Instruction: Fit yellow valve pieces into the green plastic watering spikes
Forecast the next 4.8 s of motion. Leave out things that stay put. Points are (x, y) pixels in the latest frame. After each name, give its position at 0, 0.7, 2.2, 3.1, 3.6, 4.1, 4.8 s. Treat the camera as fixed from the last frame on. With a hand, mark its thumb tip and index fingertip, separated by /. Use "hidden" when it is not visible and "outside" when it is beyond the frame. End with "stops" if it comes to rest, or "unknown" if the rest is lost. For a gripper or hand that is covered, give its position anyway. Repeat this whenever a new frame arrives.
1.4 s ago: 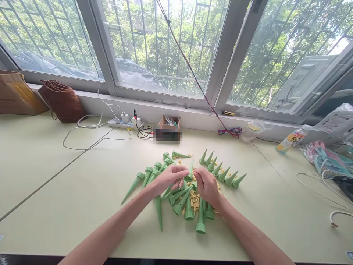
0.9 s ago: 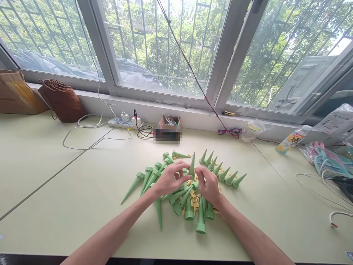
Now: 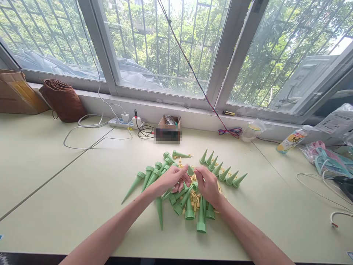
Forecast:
left hand: (189, 165)/(191, 184) (191, 168)/(192, 184) (189, 166)/(190, 186) (193, 176)/(194, 173) (190, 166)/(189, 174) (190, 166)/(194, 183) (194, 176)/(193, 177)

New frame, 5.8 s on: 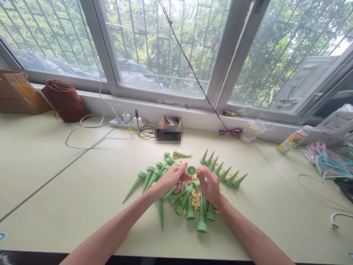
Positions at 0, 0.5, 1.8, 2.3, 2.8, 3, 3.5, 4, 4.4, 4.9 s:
green plastic watering spike: (191, 172) (191, 175) (191, 174) (193, 170) (190, 171) (189, 170) (180, 168) (178, 155) (181, 159) (183, 160)
yellow valve piece: (196, 171) (196, 172) (197, 172) (198, 171) (196, 170) (195, 169) (184, 162) (182, 158) (186, 158) (186, 157)
left hand: (189, 164)/(192, 182) (192, 170)/(193, 180) (193, 170)/(192, 185) (194, 177)/(193, 176) (187, 174)/(194, 166) (187, 173)/(190, 165) (180, 159)/(185, 172) (177, 160)/(184, 158) (181, 162)/(188, 166) (184, 165)/(188, 169)
right hand: (199, 173)/(195, 176) (198, 173)/(195, 176) (198, 172)/(197, 175) (199, 171)/(199, 177) (198, 171)/(196, 175) (198, 171)/(196, 175) (185, 162)/(186, 168) (182, 159)/(185, 163) (185, 157)/(187, 160) (186, 158)/(192, 164)

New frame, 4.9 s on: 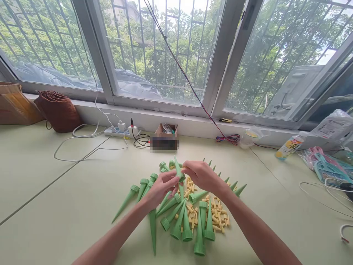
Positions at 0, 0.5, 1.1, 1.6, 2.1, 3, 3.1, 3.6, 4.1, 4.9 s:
left hand: (181, 177)/(185, 181) (184, 182)/(181, 184) (178, 171)/(183, 176) (179, 173)/(186, 179) (183, 178)/(183, 175) (179, 174)/(185, 183) (181, 176)/(186, 181) (182, 178)/(186, 173) (179, 172)/(188, 186) (182, 179)/(184, 175)
right hand: (183, 169)/(189, 176) (183, 168)/(193, 176) (188, 161)/(198, 170) (183, 168)/(192, 178) (182, 165)/(192, 178) (184, 167)/(194, 176) (184, 167)/(195, 176) (184, 166)/(194, 178) (184, 167)/(194, 177) (181, 169)/(191, 179)

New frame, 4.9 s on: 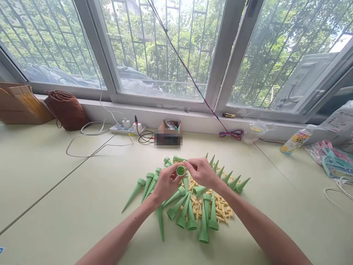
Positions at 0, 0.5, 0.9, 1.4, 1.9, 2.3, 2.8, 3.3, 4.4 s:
green plastic watering spike: (181, 171) (182, 166) (185, 174) (182, 171) (181, 167) (182, 169) (180, 162) stops
left hand: (186, 172)/(187, 169) (183, 165)/(188, 178) (182, 165)/(191, 178) (183, 168)/(187, 177) (188, 174)/(187, 179) (188, 176)/(190, 174) (185, 167)/(187, 165) (182, 166)/(188, 165) (182, 165)/(186, 164)
right hand: (185, 163)/(195, 173) (187, 158)/(195, 170) (185, 163)/(190, 173) (186, 164)/(192, 172) (186, 165)/(197, 174) (187, 165)/(197, 174) (186, 162)/(189, 167) (184, 168)/(190, 171) (186, 163)/(191, 170)

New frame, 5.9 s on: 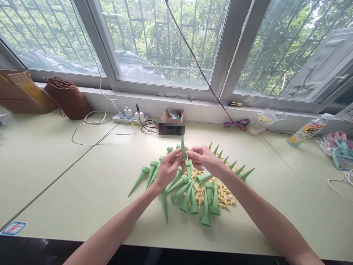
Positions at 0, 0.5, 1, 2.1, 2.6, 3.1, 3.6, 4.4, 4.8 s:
yellow valve piece: (187, 152) (186, 154) (186, 159) (187, 158) hidden hidden hidden hidden hidden
left hand: (185, 155)/(189, 148) (185, 155)/(191, 151) (185, 157)/(189, 163) (186, 157)/(189, 162) (187, 158)/(189, 163) (187, 158)/(189, 163) (188, 159)/(190, 163) (187, 158)/(189, 162) (185, 155)/(187, 160)
right hand: (185, 152)/(192, 160) (185, 155)/(193, 163) (187, 162)/(194, 166) (186, 160)/(194, 168) (185, 160)/(194, 170) (185, 160)/(193, 170) (186, 161)/(194, 170) (184, 159)/(193, 169) (183, 159)/(191, 168)

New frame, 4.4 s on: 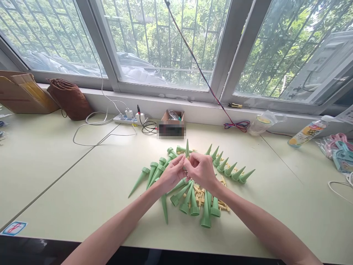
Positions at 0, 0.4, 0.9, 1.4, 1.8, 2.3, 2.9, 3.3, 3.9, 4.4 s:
green plastic watering spike: (187, 153) (186, 152) (184, 151) (182, 149) (177, 147) (176, 147) (178, 148) (179, 149) (185, 154) (185, 155)
yellow valve piece: hidden hidden (187, 155) (189, 153) (185, 149) (183, 149) (184, 151) (185, 152) (191, 157) (191, 159)
small yellow valve cap: hidden hidden hidden hidden hidden hidden (194, 167) (196, 163) (197, 160) (199, 159)
left hand: (187, 159)/(189, 163) (186, 156)/(187, 161) (186, 155)/(189, 158) (186, 153)/(185, 157) (183, 150)/(181, 151) (182, 151)/(181, 150) (184, 152)/(182, 152) (185, 154)/(183, 153) (190, 159)/(189, 156) (191, 160)/(189, 156)
right hand: (185, 160)/(193, 170) (183, 160)/(192, 169) (186, 155)/(193, 164) (196, 143)/(200, 155) (199, 159)/(197, 160) (195, 168)/(192, 169) (195, 169)/(194, 171) (198, 163)/(195, 165) (198, 164)/(196, 160) (202, 162)/(199, 159)

